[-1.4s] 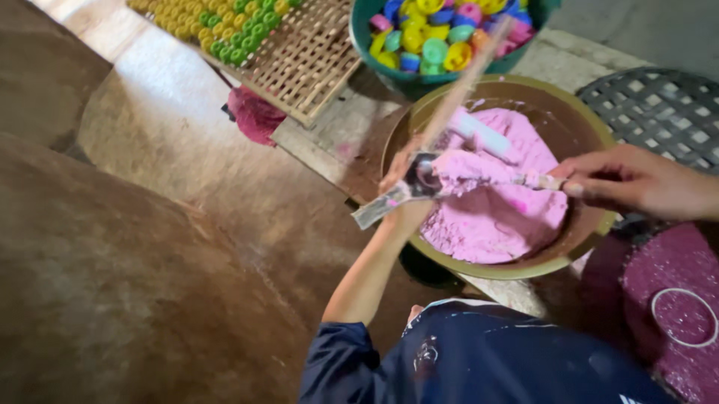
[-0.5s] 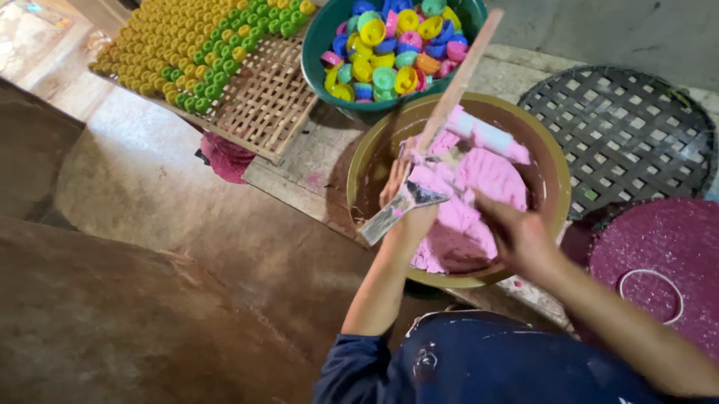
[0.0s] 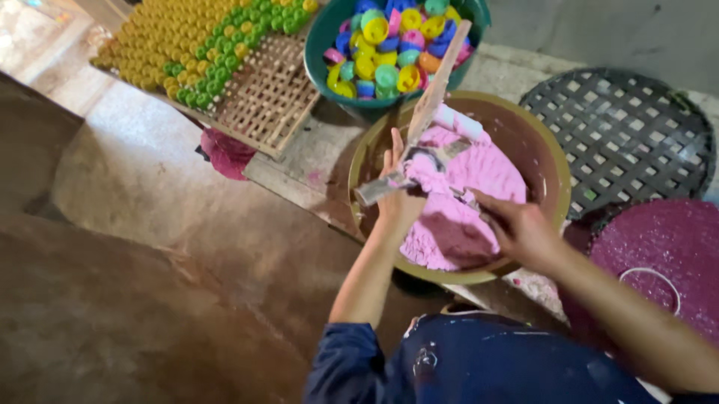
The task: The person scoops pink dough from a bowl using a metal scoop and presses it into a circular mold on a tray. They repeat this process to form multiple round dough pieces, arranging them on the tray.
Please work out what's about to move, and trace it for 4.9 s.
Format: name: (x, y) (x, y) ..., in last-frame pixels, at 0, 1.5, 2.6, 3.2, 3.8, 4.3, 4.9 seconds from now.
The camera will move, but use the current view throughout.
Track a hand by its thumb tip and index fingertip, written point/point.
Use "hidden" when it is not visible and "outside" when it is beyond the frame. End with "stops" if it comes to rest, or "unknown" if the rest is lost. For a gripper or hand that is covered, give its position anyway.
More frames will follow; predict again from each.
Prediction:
wooden dough press with brass barrel: (418, 171) (411, 178) (386, 187) (375, 186) (521, 262) (709, 366) outside
wooden press handle with white plunger: (429, 110) (421, 109) (420, 123) (380, 131) (685, 240) outside outside
flat metal dough knife: (463, 196) (449, 197) (510, 158) (487, 174) (453, 199) stops
white ring mold: (649, 294) (649, 294) (649, 294) (649, 294) (649, 294) (649, 294) (628, 291)
left hand: (426, 174)/(417, 142) (427, 179)/(411, 156) (404, 208)/(405, 200) (389, 201)/(390, 193) (526, 303)/(548, 257) (703, 394)/outside (606, 274)/(600, 258)
right hand: (485, 222)/(476, 197) (464, 221)/(463, 205) (515, 174)/(508, 164) (494, 192)/(492, 175) outside/(645, 166) outside outside

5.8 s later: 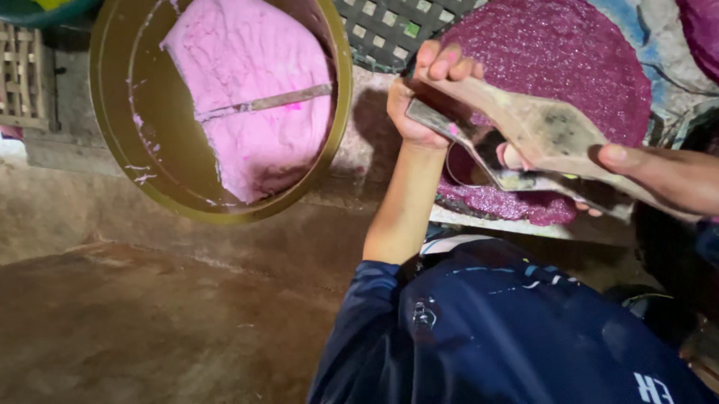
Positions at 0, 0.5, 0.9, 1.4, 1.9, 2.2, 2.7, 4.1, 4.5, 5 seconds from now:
wooden dough press with brass barrel: (500, 165) (495, 166) (474, 145) (485, 142) (471, 150) (576, 141) (630, 144) (636, 158) (646, 164) (646, 158)
wooden press handle with white plunger: (553, 130) (526, 141) (512, 128) (528, 121) (515, 134) (659, 155) (691, 177) (677, 193) (688, 197) (692, 190)
white ring mold: (472, 164) (472, 164) (472, 164) (472, 164) (472, 164) (472, 163) (472, 153) (469, 165) (469, 164) (452, 99)
left hand: (400, 87)/(423, 65) (410, 79)/(419, 79) (393, 54)/(405, 59) (403, 56)/(422, 54) (403, 55)/(436, 42) (479, 188)/(471, 104) (495, 176)/(481, 132) (466, 206)/(459, 129) (471, 195)/(464, 127) (415, 117)/(402, 73)
right hand: (599, 151)/(585, 191) (568, 164)/(579, 206) (546, 156)/(547, 166) (564, 150)/(567, 175) (546, 163)/(528, 170) (626, 195)/(612, 193) (679, 234)/(628, 202) (690, 241)/(613, 202) (698, 243)/(619, 206) (697, 242)/(613, 211)

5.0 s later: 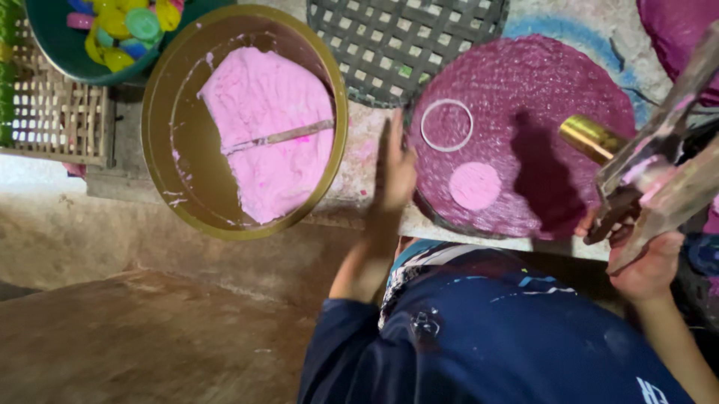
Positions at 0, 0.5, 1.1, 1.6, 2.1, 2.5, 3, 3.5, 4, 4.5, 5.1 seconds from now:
wooden dough press with brass barrel: (631, 168) (614, 157) (482, 158) (483, 159) (457, 155) (476, 141) (476, 134) (559, 108) (633, 148) (612, 149) (575, 340)
wooden press handle with white plunger: (680, 196) (665, 181) (507, 131) (505, 133) (480, 134) (497, 123) (502, 122) (595, 100) (671, 145) (654, 145) (633, 365)
white ring mold: (447, 125) (466, 158) (467, 160) (467, 160) (467, 160) (467, 160) (467, 160) (469, 160) (469, 162) (495, 93) (495, 93)
round tray with magenta liner: (522, 137) (529, 134) (539, 134) stops
left hand: (415, 141)/(401, 104) (458, 188)/(462, 181) (378, 77)/(407, 90) (391, 87)/(410, 103) (368, 76)/(390, 96) (393, 69)/(410, 86) (391, 76)/(435, 66) (462, 176)/(463, 117) (474, 190)/(467, 121) (546, 165)/(572, 119) (563, 324)/(577, 301)
right hand: (689, 246)/(609, 222) (665, 233)/(599, 216) (540, 147)/(556, 189) (528, 147)/(556, 171) (505, 150)/(514, 159) (525, 136)/(547, 145) (530, 134)/(543, 153) (616, 140)/(579, 150) (679, 197)/(617, 199) (636, 213)/(637, 190) (701, 380)/(689, 328)

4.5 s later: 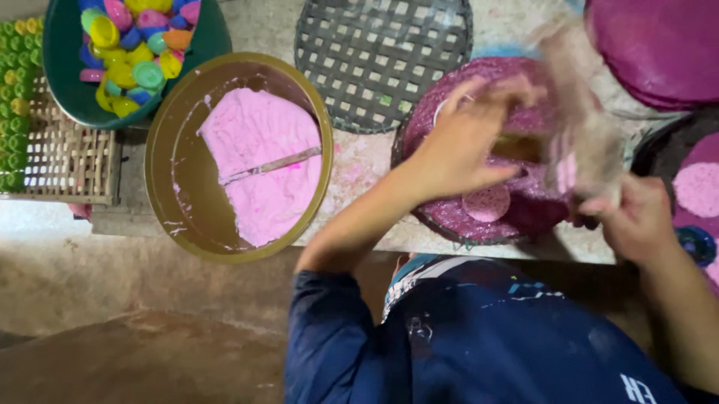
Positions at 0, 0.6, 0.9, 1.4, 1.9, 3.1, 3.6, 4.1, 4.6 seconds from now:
wooden dough press with brass barrel: (556, 157) (521, 324) (313, 245) (266, 214) (190, 229) (181, 221) (259, 194) (225, 200) (211, 204)
wooden press handle with white plunger: (590, 151) (568, 341) (499, 266) (300, 151) (165, 172) (157, 174) (266, 146) (227, 151) (201, 153)
flat metal dough knife: (272, 166) (272, 166) (272, 166) (272, 166) (283, 160) (344, 183) (281, 183) (267, 186) (253, 189)
left hand: (499, 173)/(514, 131) (513, 312)/(525, 290) (350, 272)/(360, 259) (294, 224)/(302, 218) (209, 215)/(207, 215) (195, 202)/(176, 196) (267, 193)/(266, 172) (250, 201)/(218, 168) (232, 198)/(190, 170)
right hand: (579, 212)/(584, 193) (617, 345)/(616, 305) (551, 232)/(532, 205) (298, 164)/(255, 189) (269, 173)/(263, 156) (338, 179)/(328, 174) (256, 190)/(249, 178) (240, 197)/(232, 188) (238, 198)/(218, 186)

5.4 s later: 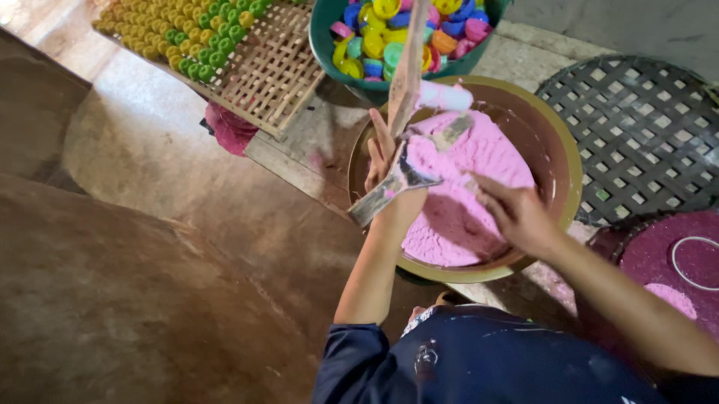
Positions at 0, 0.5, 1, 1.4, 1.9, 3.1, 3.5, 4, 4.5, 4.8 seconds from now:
wooden dough press with brass barrel: (411, 168) (361, 155) (572, 279) outside outside (704, 344) (687, 329) (667, 304) (659, 278) (670, 302)
wooden press handle with white plunger: (409, 92) (358, 90) outside outside outside outside outside (710, 305) (697, 285) (713, 304)
flat metal dough knife: (463, 182) (499, 180) (469, 191) stops
left hand: (425, 162)/(411, 132) (392, 161)/(387, 145) (594, 316)/(619, 270) outside outside (683, 268)/(695, 242) (664, 223)/(695, 219) (614, 212)/(639, 211) (627, 185)/(647, 194) (633, 206)/(652, 212)
right hand: (479, 198)/(466, 170) (497, 196)/(489, 186) outside outside outside outside outside outside (714, 322)/(701, 364) outside

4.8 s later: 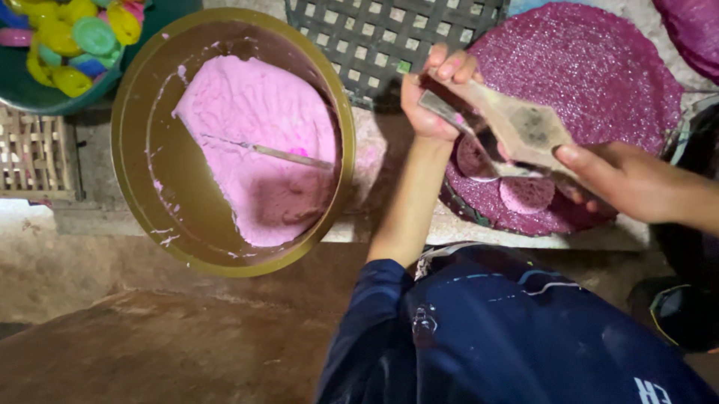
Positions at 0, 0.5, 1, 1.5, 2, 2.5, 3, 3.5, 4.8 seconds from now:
wooden dough press with brass barrel: (494, 151) (488, 134) (590, 118) (630, 129) (596, 115) (503, 97) (514, 93) (498, 96) outside
wooden press handle with white plunger: (528, 129) (518, 117) (653, 132) (692, 144) (649, 127) (532, 72) (538, 69) (520, 76) outside
white ring mold: (481, 155) (481, 155) (487, 155) (485, 131) (491, 98) (495, 106) (495, 106) (495, 106) (528, 75)
left hand: (412, 72)/(432, 67) (415, 52)/(434, 47) (496, 193)/(473, 111) (493, 168)/(465, 89) (489, 93)/(478, 40) (400, 5)/(429, 22) (430, 13)/(441, 34) (418, 17)/(430, 32) (530, 103)/(504, 30)
right hand: (554, 148)/(577, 190) (552, 140)/(550, 156) (668, 199)/(602, 153) (698, 209)/(635, 178) (667, 185)/(608, 165) (567, 82)/(578, 128) (570, 80)/(585, 92) (553, 83)/(559, 111) outside/(713, 140)

